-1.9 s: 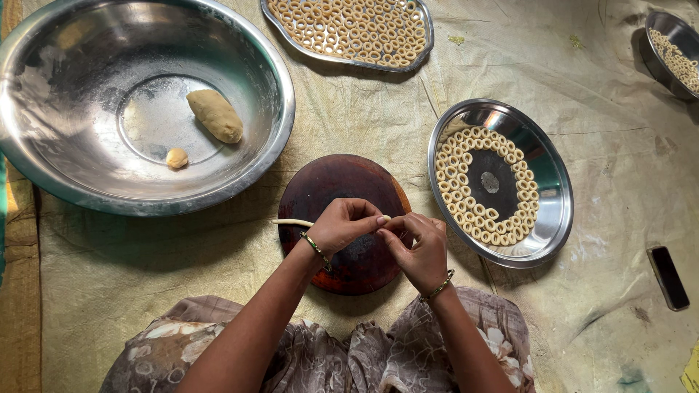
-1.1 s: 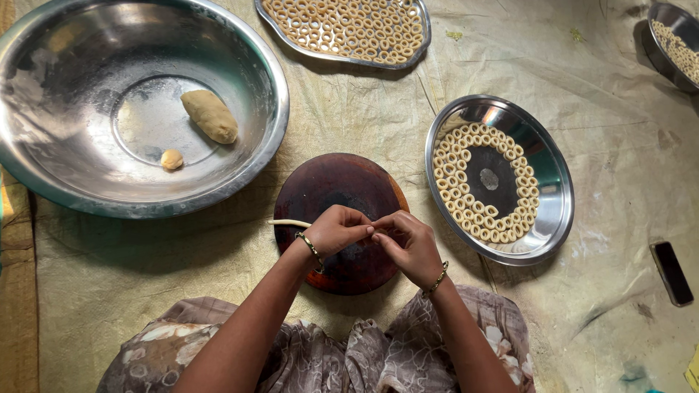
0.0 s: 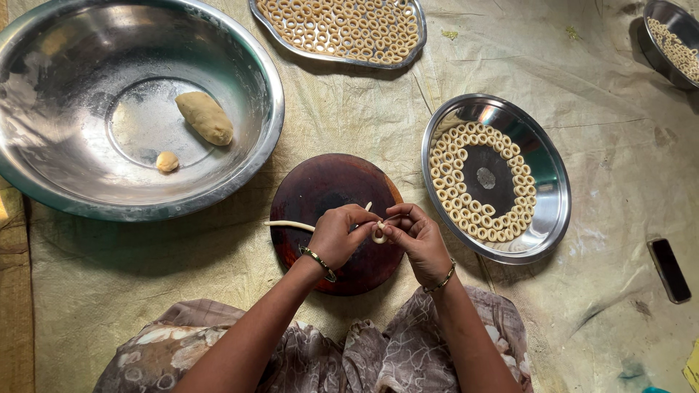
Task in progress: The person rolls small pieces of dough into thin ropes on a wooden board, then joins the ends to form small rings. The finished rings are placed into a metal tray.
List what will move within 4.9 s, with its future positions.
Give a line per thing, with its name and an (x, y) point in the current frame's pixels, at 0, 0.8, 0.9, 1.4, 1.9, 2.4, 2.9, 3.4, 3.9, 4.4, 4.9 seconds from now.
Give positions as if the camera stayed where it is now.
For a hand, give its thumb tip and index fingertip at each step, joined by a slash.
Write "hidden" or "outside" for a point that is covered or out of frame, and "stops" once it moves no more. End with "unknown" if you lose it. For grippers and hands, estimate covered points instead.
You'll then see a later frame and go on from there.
small dough piece: (379, 233) (350, 238) (337, 237) (319, 261) (326, 272) (330, 270) (312, 258) (349, 284) (351, 279) (346, 271) (343, 268)
left hand: (375, 226)/(377, 221) (343, 240)/(345, 239) (332, 240)/(333, 239) (320, 259)/(317, 264) (329, 269)/(324, 274) (334, 268)/(328, 273) (304, 261)/(305, 261) (346, 288)/(348, 286) (347, 280)/(349, 280) (344, 274)/(347, 270) (344, 275)/(339, 269)
right hand: (387, 227)/(389, 212) (378, 259)/(375, 252) (373, 275)/(368, 267) (340, 318)/(334, 311) (314, 355)/(311, 344) (308, 371)/(295, 360) (341, 316)/(340, 304) (360, 281)/(352, 276) (368, 263)/(355, 262) (365, 267)/(354, 265) (359, 273)/(352, 267)

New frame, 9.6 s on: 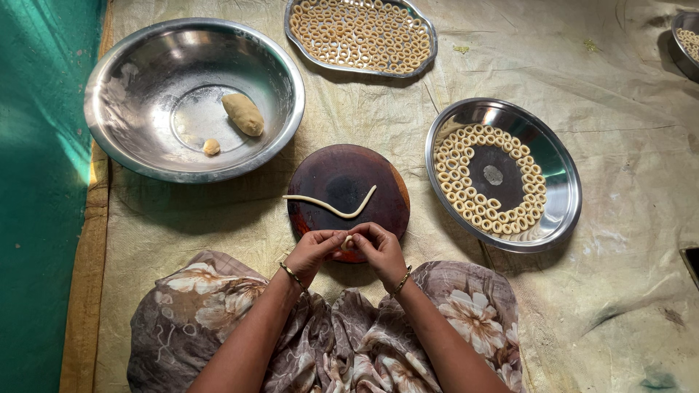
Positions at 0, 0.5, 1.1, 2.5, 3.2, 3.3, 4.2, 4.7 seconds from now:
small dough piece: (348, 242) (347, 243) (350, 242) (348, 235) (343, 228) (339, 230) (338, 226) (349, 234)
left hand: (343, 235)/(351, 239) (343, 234)/(350, 242) (345, 239)/(350, 240) (345, 237)/(345, 239) (339, 230)/(344, 228) (333, 223)/(342, 227) (337, 229)/(343, 224) (341, 233)/(348, 238)

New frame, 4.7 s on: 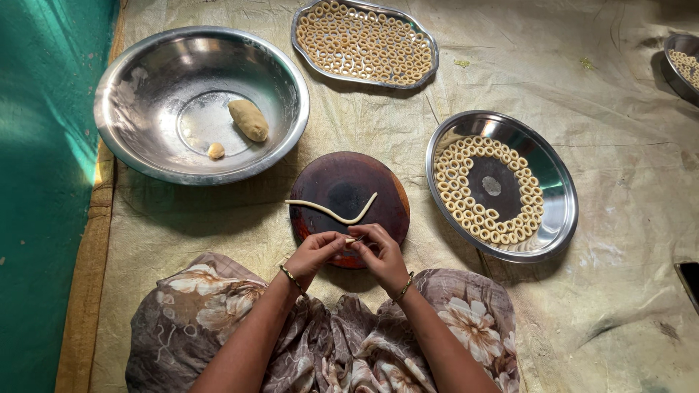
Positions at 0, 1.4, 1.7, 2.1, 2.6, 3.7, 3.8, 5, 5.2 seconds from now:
small dough piece: (351, 241) (352, 247) (353, 242) (322, 234) hidden hidden hidden (335, 241) (324, 234)
left hand: (343, 240)/(350, 245) (347, 244)/(356, 246) (350, 246)/(357, 246) (309, 213)/(332, 213) (316, 235)/(361, 226) (302, 238)/(351, 228) (309, 239)/(361, 233) (331, 238)/(329, 226) (328, 234)/(324, 228)
right hand: (355, 245)/(350, 233) (353, 244)/(358, 235) (355, 242)/(356, 233) (379, 221)/(370, 216) (335, 259)/(353, 211) (325, 261)/(339, 214) (356, 232)/(376, 192) (356, 235)/(357, 227) (334, 253)/(342, 237)

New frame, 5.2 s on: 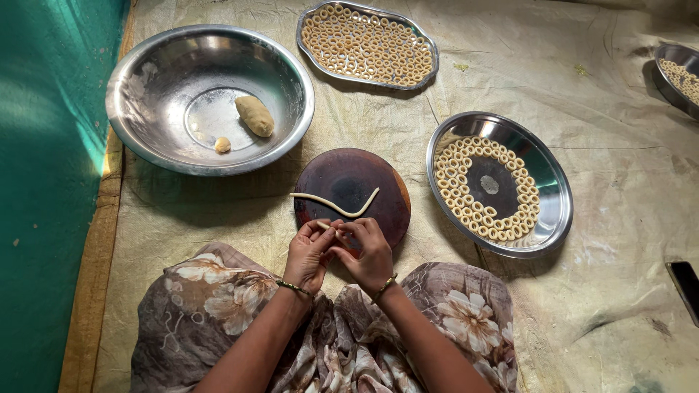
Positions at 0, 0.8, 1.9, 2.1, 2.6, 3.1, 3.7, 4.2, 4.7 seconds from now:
small dough piece: (327, 227) (342, 233) (347, 233) (349, 235) (348, 234) (348, 229) (358, 229) (342, 239) (340, 236)
left hand: (331, 227)/(327, 221) (346, 236)/(347, 232) (337, 230)/(337, 229) (338, 232)/(336, 231) (343, 231)/(346, 238) (340, 230)/(338, 229) (341, 231)/(337, 217) (338, 231)/(347, 229) (334, 229)/(340, 229)
right hand: (336, 245)/(344, 230) (360, 226)/(352, 238) (356, 236)/(352, 227) (347, 246)/(348, 228) (354, 233)/(352, 235) (359, 233)/(360, 230) (365, 230)/(366, 226) (375, 221)/(364, 227) (357, 234)/(349, 236)

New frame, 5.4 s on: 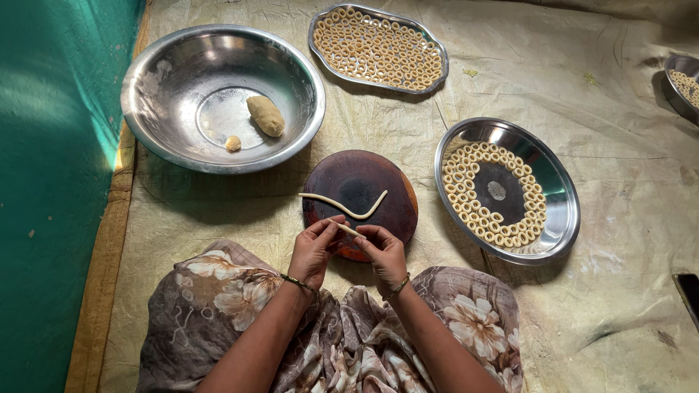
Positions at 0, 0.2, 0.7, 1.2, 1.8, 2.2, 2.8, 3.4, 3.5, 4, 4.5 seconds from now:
left hand: (335, 224)/(342, 220) (336, 225)/(339, 218) (341, 227)/(341, 221) (341, 225)/(343, 222) (346, 229)/(347, 227) (347, 231)/(351, 234) (343, 230)/(350, 237) (349, 243)/(350, 241) (349, 242)/(350, 242) (344, 230)/(348, 234) (346, 233)/(350, 230)
right hand: (357, 240)/(357, 230) (361, 240)/(361, 229) (360, 227)/(370, 215) (356, 231)/(352, 227) (354, 231)/(353, 227) (357, 234)/(354, 230) (355, 240)/(359, 220) (359, 241)/(355, 220) (360, 239)/(355, 219) (362, 235)/(358, 218) (365, 232)/(361, 221)

